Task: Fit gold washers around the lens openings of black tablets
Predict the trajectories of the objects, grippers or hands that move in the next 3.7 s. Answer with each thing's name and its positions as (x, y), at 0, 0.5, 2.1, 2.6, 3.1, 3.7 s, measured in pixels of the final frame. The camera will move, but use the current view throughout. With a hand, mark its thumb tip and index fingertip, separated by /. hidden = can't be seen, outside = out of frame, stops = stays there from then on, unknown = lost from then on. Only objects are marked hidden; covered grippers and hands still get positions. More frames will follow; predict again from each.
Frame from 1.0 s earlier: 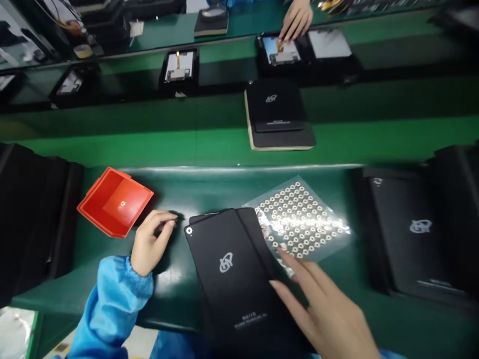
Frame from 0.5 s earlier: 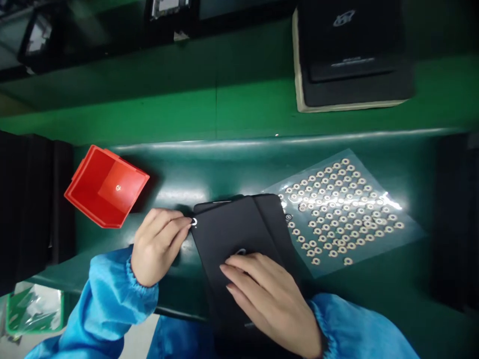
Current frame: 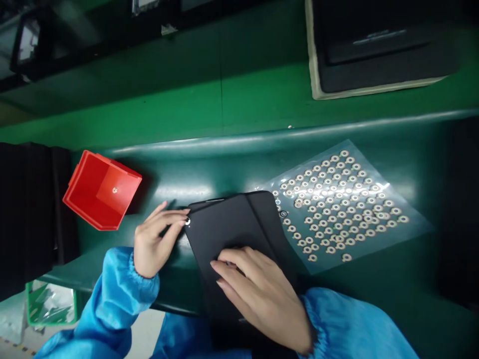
small black pry pick: (185, 213) (182, 208) (159, 213) stops
small gold lens washer: hidden hidden (214, 315) (197, 258) (187, 222) (190, 224)
left hand: (181, 224)/(186, 223) (171, 217)/(175, 217) (203, 319)/(214, 335) (193, 332)/outside (142, 234)/(135, 235) (175, 243)/(187, 227)
right hand: (223, 273)/(213, 266) (219, 278)/(213, 269) (213, 336)/(209, 348) unknown

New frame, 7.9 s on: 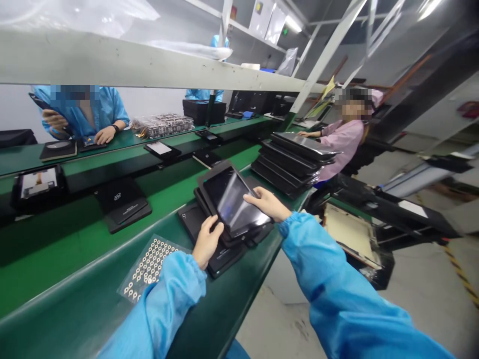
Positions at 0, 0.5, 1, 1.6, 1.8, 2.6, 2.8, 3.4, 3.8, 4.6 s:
black tablet on foam pad: (232, 201) (98, 353) outside outside outside outside outside stops
left hand: (218, 219)/(215, 214) outside unknown
right hand: (242, 193)/(248, 196) (115, 348)/(124, 321) outside outside/(127, 350) outside/(130, 349) outside outside outside outside outside

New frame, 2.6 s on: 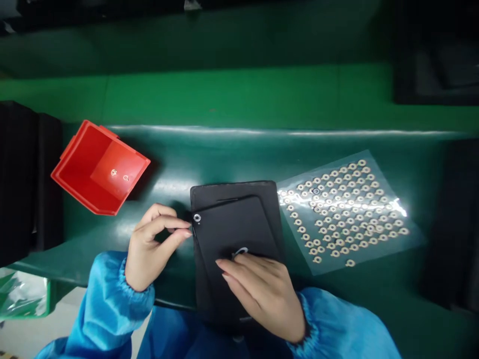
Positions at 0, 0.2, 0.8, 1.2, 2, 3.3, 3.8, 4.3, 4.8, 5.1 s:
small black pry pick: (189, 227) (192, 214) (194, 214) (192, 212) (187, 208) (168, 187) (165, 201) stops
small gold lens washer: hidden hidden hidden hidden hidden hidden hidden (321, 200) (245, 286) (214, 307)
left hand: (187, 225)/(190, 224) (190, 220)/(193, 216) (198, 221)/(197, 218) (197, 224)/(204, 218) (185, 205)/(186, 199) (165, 208)/(175, 189) unknown
right hand: (228, 269)/(218, 265) (229, 270)/(219, 266) (231, 271)/(222, 270) (232, 271)/(222, 271) (233, 269)/(223, 268) (322, 229)/(303, 223) (345, 191)/(329, 188) (325, 201)/(326, 208) (254, 289)/(253, 306) (218, 328)/(214, 342)

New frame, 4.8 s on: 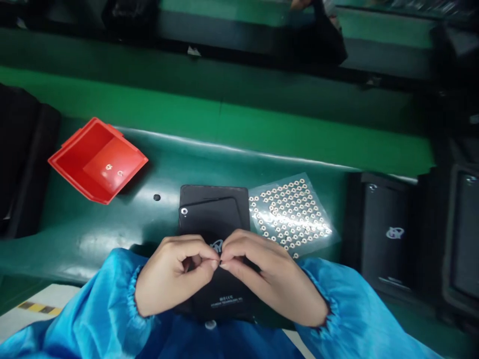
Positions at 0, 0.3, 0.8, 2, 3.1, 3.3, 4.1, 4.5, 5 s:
black tablet on foam pad: (217, 251) (217, 251) (217, 251) (217, 251) (284, 60) (311, 67) stops
black tablet in foam tray: (464, 239) (464, 239) (464, 239) (464, 239) (464, 239) (464, 239) (273, 242) (214, 255) (214, 257)
small black pry pick: (157, 197) (157, 197) (157, 197) (157, 197) (157, 197) (157, 197) (157, 195) (158, 194) (188, 200)
small gold lens washer: (219, 262) (194, 276) (186, 211) (186, 213) hidden hidden hidden hidden hidden
left hand: (213, 261)/(217, 272) (187, 272)/(186, 278) (167, 229)/(180, 219) (164, 243)/(185, 224) (262, 240)/(262, 225) (396, 265)/(390, 266) (195, 219)/(199, 208) (154, 200)/(155, 199) (189, 203)/(190, 201)
right hand: (225, 255)/(224, 267) (199, 272)/(194, 291) (191, 205)/(187, 212) (240, 250)/(231, 242) (289, 80)/(298, 81) outside (322, 285)/(300, 262) (255, 277)/(253, 251) (206, 250)/(199, 254)

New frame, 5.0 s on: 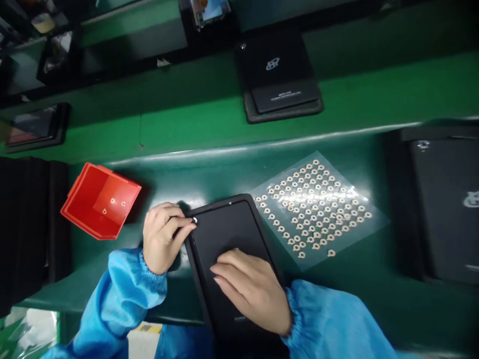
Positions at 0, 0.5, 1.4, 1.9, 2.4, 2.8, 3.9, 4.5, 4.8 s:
small black pry pick: (189, 218) (192, 213) (159, 219) stops
small gold lens washer: hidden hidden hidden hidden hidden hidden (286, 199) (259, 237) (220, 285)
left hand: (191, 221)/(190, 220) (192, 229)/(197, 221) (155, 214)/(161, 229) (170, 244)/(174, 235) (214, 267)/(225, 266) (214, 268)/(226, 267) (231, 273)/(245, 273) (242, 270)/(248, 267) (229, 299)/(229, 280)
right hand: (216, 270)/(211, 273) (219, 269)/(215, 278) (274, 215)/(265, 216) (270, 206)/(267, 211) (271, 206)/(270, 214) (297, 204)/(286, 207) (290, 199)/(291, 200) (269, 238)/(259, 241) (256, 311)/(225, 302)

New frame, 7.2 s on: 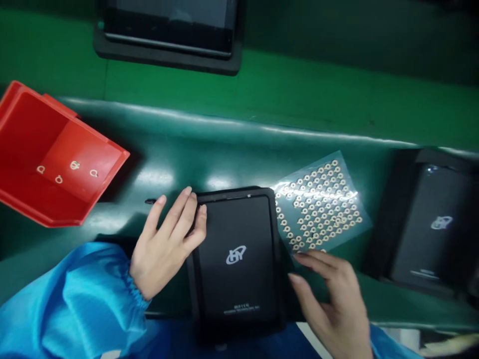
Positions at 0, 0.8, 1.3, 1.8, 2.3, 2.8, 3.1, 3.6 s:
black tablet on foam pad: (169, 24) (169, 24) (189, 18) outside outside outside hidden (234, 273)
left hand: (179, 229)/(202, 210) (244, 170)/(235, 142) (167, 42)/(181, 55) outside/(203, 11) outside unknown
right hand: (300, 272)/(300, 259) (433, 148)/(399, 127) (222, 28)/outside (197, 34)/(196, 9) outside unknown

